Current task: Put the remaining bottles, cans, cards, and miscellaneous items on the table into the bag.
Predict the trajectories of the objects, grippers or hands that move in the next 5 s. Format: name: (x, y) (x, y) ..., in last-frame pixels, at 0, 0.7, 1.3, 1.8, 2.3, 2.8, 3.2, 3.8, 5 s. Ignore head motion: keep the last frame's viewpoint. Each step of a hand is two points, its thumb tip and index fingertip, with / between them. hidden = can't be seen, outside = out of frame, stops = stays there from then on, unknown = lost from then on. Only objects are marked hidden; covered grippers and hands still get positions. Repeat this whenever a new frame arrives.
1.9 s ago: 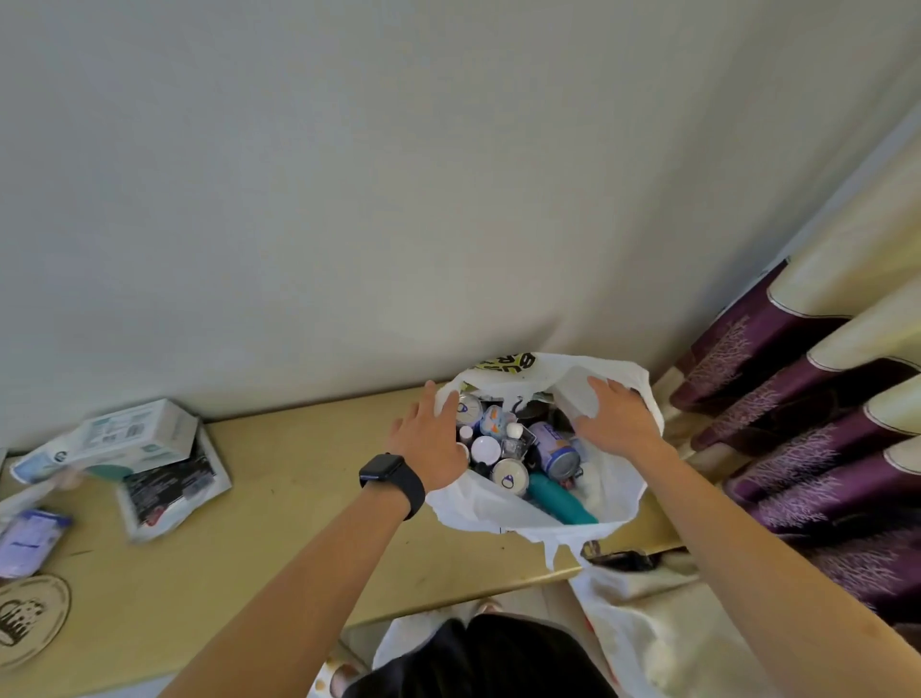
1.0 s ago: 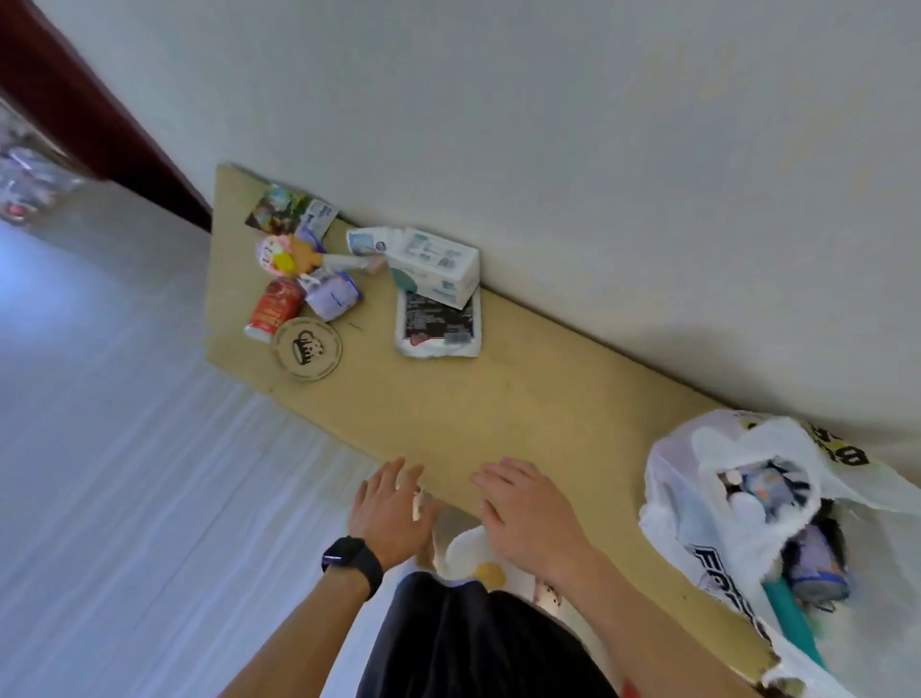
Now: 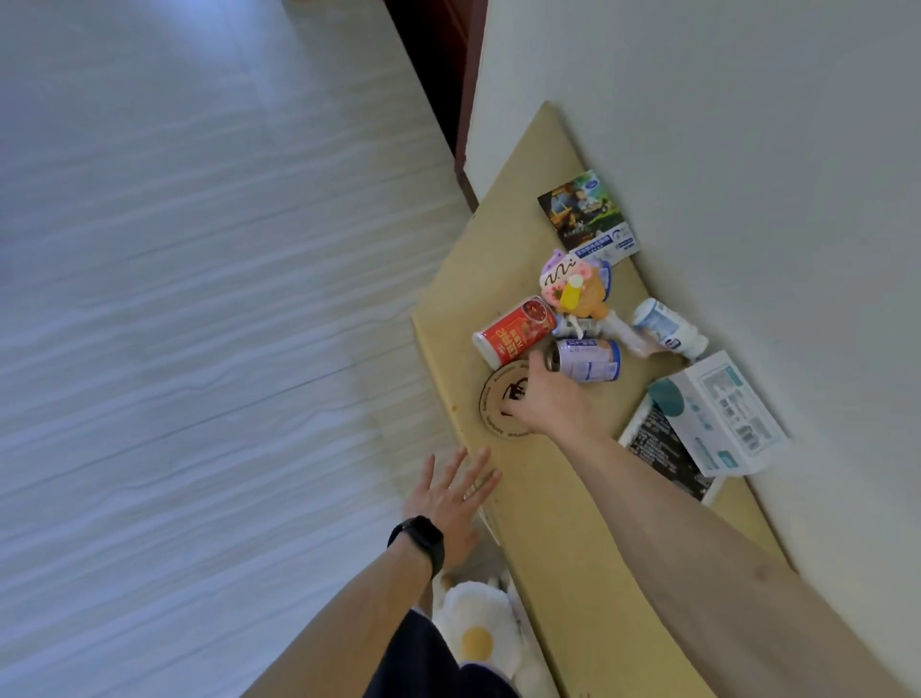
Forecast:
round coaster with mug drawing: (509, 397) (675, 567) (769, 664) outside outside outside stops
lavender drink can: (586, 360) (586, 360) (588, 411) (662, 540) outside outside outside outside outside
left hand: (481, 521)/(497, 464) (577, 424)/(603, 376) (593, 440)/(571, 399) (679, 585)/(647, 529) outside outside outside outside outside/(652, 659)
right hand: (505, 400)/(533, 361) (702, 591)/(714, 616) outside outside outside outside outside outside outside

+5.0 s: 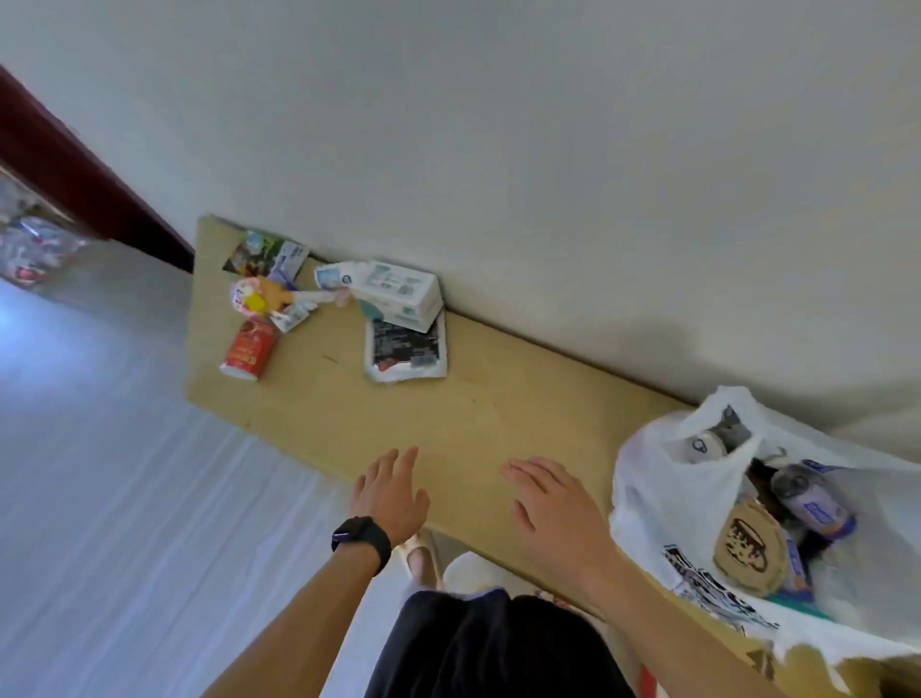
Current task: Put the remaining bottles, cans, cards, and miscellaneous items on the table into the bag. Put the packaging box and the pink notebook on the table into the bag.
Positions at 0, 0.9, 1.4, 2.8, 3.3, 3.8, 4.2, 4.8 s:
white and teal packaging box: (397, 295) (401, 294) (468, 387) (568, 511) (844, 541) (824, 519) stops
brown and silver food packet: (406, 345) (406, 345) (406, 345) (451, 368) (702, 309) (861, 346) outside outside
left hand: (422, 488)/(412, 444) (330, 458)/(319, 410) (344, 398)/(334, 385) (445, 382)/(434, 370) (705, 326)/(707, 307) (874, 361)/(834, 363) outside (871, 425)/(857, 433)
right hand: (520, 506)/(503, 476) (386, 320)/(405, 269) (433, 398)/(485, 377) (560, 565)/(623, 498) (862, 573)/outside (846, 537)/(898, 533) (920, 539)/(917, 514) outside

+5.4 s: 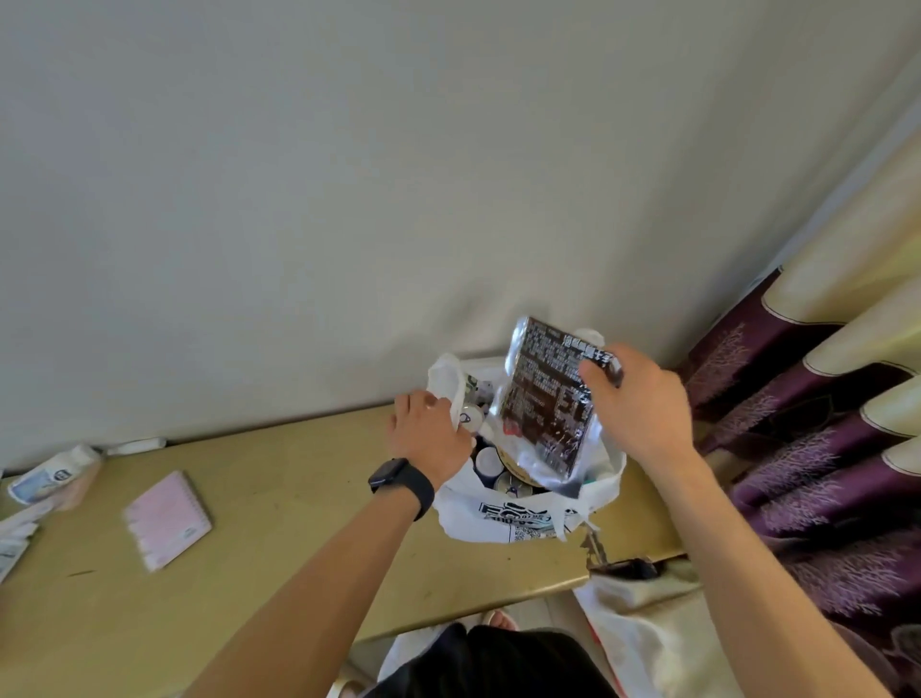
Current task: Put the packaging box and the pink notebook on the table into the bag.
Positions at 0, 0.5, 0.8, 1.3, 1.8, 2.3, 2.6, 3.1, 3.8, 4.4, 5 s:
white plastic bag: (525, 461) (525, 448) (526, 444) (537, 445) (530, 447) (536, 433) stops
brown and silver food packet: (551, 399) (503, 468) (499, 434) stops
pink spiral notebook: (167, 520) (167, 520) (167, 520) (167, 520) (167, 520) (167, 520) (167, 520) (159, 515) (87, 591) (94, 583) (118, 596)
small white tube: (135, 446) (135, 446) (135, 446) (135, 446) (135, 446) (135, 446) (135, 446) (135, 446) (135, 446) (152, 444) (231, 484)
left hand: (465, 422)/(448, 417) (454, 442)/(448, 443) (461, 424)/(453, 422) (440, 401)/(478, 387) (438, 473)/(438, 407) (304, 629)/(280, 587) (161, 684)/(136, 651) (86, 684)/(62, 637) (77, 588)/(76, 605) (86, 583)/(89, 599) (110, 608)/(116, 612)
right hand: (585, 359)/(600, 364) (542, 453)/(556, 465) (540, 426)/(536, 437) (664, 411)/(670, 356) (606, 437)/(615, 393) (358, 596)/(344, 582) (224, 614)/(219, 579) (122, 562)/(190, 494) (118, 470)/(156, 456) (114, 446)/(134, 451) (164, 487)/(179, 485)

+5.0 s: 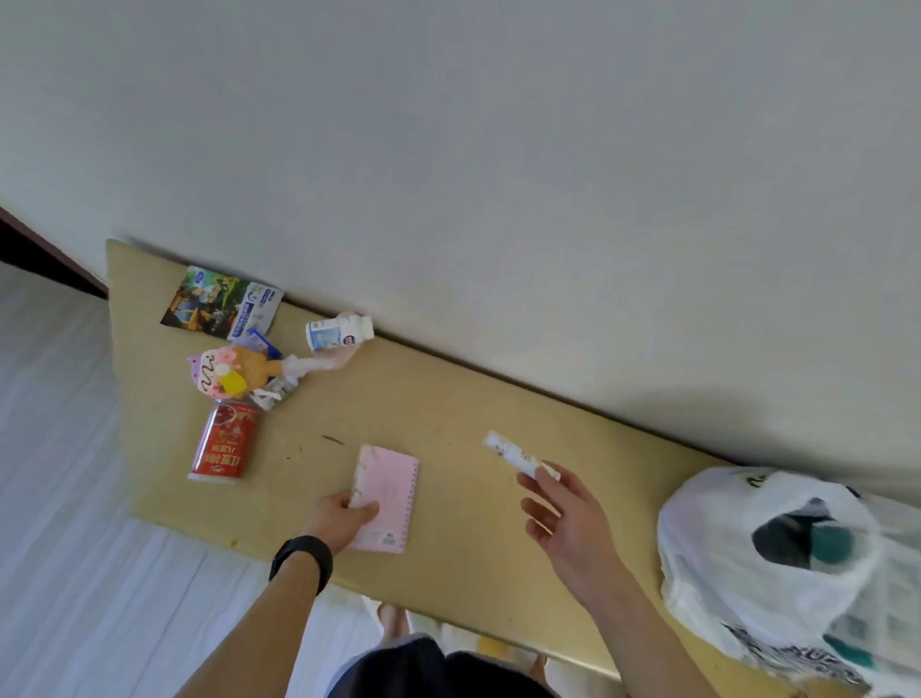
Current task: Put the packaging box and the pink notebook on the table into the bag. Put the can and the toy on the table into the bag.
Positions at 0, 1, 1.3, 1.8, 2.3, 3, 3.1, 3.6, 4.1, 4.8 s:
white plastic bag: (792, 576) (792, 576) (736, 547) (705, 530) (728, 526) stops
pink spiral notebook: (383, 498) (863, 499) (864, 566) (776, 559) (773, 542) stops
small white tube: (520, 456) (823, 586) stops
ice cream cone toy: (237, 371) (237, 371) (237, 371) (237, 371) (237, 371) (237, 371) (237, 371) (245, 367) (328, 390) (595, 525)
red can: (224, 440) (224, 440) (224, 440) (224, 440) (224, 440) (224, 440) (224, 440) (224, 440) (227, 438) (364, 526)
left hand: (377, 507)/(368, 505) outside outside (853, 617)/(844, 565) (789, 566)/(790, 517) (300, 564)/(277, 523) (278, 552)/(253, 507) (269, 554)/(249, 504) (219, 455)/(171, 440) (394, 548)/(366, 544)
right hand: (535, 473)/(531, 467) outside outside outside outside (383, 513)/(369, 475) (336, 474)/(331, 437) (293, 376)/(284, 358) (324, 439)/(329, 427) (592, 585)/(596, 567)

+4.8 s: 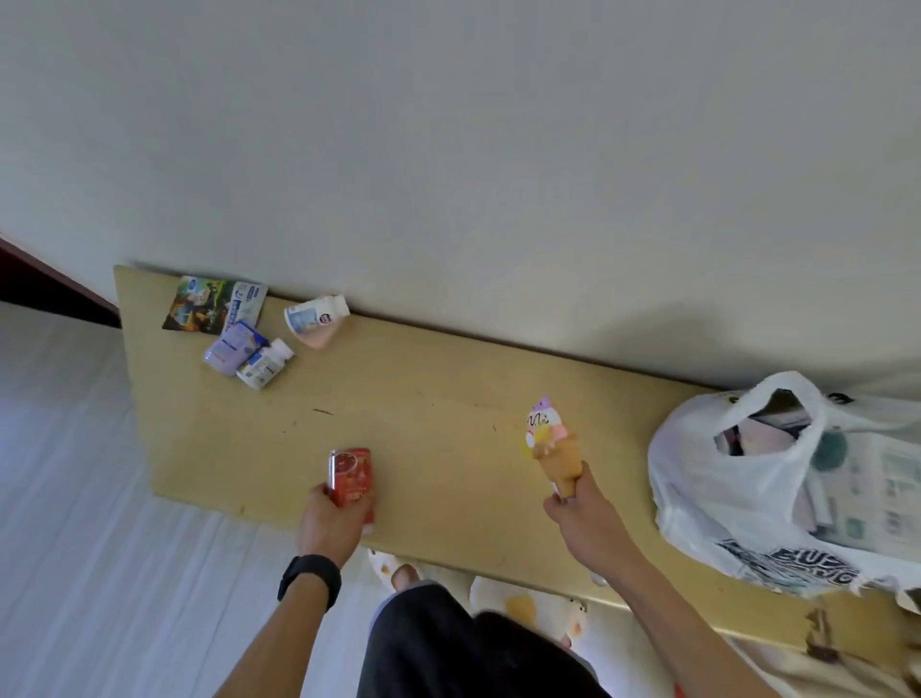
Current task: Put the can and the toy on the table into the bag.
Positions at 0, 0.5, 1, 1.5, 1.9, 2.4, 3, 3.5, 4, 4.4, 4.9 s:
white plastic bag: (784, 489) (784, 489) (784, 489) (784, 489) (784, 489) (748, 470) (756, 476) (759, 478) (770, 476) (754, 465) (735, 455)
ice cream cone toy: (554, 446) outside (834, 473) (814, 475) (815, 469) stops
red can: (350, 479) (746, 378) (783, 414) (780, 418) (806, 462) (833, 448) (784, 460) (779, 452) (795, 419) stops
left hand: (373, 492)/(350, 493) (857, 427)/(819, 404) outside/(860, 449) outside/(872, 446) outside (861, 473)/(846, 460) outside (905, 454)/(920, 421) (907, 459)/(897, 428) (898, 394)/(911, 430) outside
right hand: (551, 499)/(554, 482) outside (879, 523)/(867, 492) (839, 503)/(847, 469) outside/(889, 476) (910, 478)/outside (861, 505)/(888, 453) (849, 497)/(903, 438) (877, 506)/(877, 482) outside outside

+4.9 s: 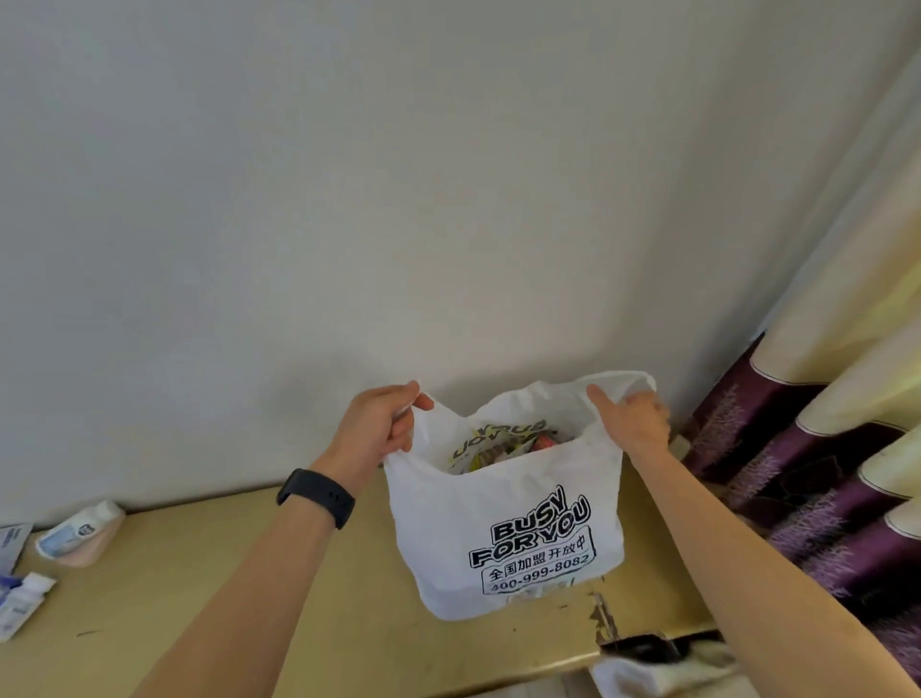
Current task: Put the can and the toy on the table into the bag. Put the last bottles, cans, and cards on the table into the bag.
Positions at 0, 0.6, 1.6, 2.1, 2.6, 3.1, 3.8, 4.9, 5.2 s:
white bottle with pale blue label: (78, 530) (78, 530) (78, 530) (78, 530) (78, 530) (72, 535) (169, 627) (501, 456) (489, 466)
white bottle with dark blue label: (20, 606) (20, 606) (20, 606) (20, 606) (20, 606) (20, 606) (51, 613) (403, 416) (432, 427)
left hand: (414, 384)/(426, 410) (383, 379)/(397, 400) (338, 476)/(321, 434) outside/(83, 684) outside outside (45, 623)/(32, 605) (412, 419)/(409, 417) (449, 439)/(437, 419)
right hand: (591, 388)/(636, 402) (626, 346)/(623, 344) (451, 457)/(444, 431) (187, 633)/(177, 612) (53, 568)/(61, 532) (77, 553)/(87, 524) (159, 659)/(179, 626) (502, 444)/(515, 430) (492, 464)/(493, 455)

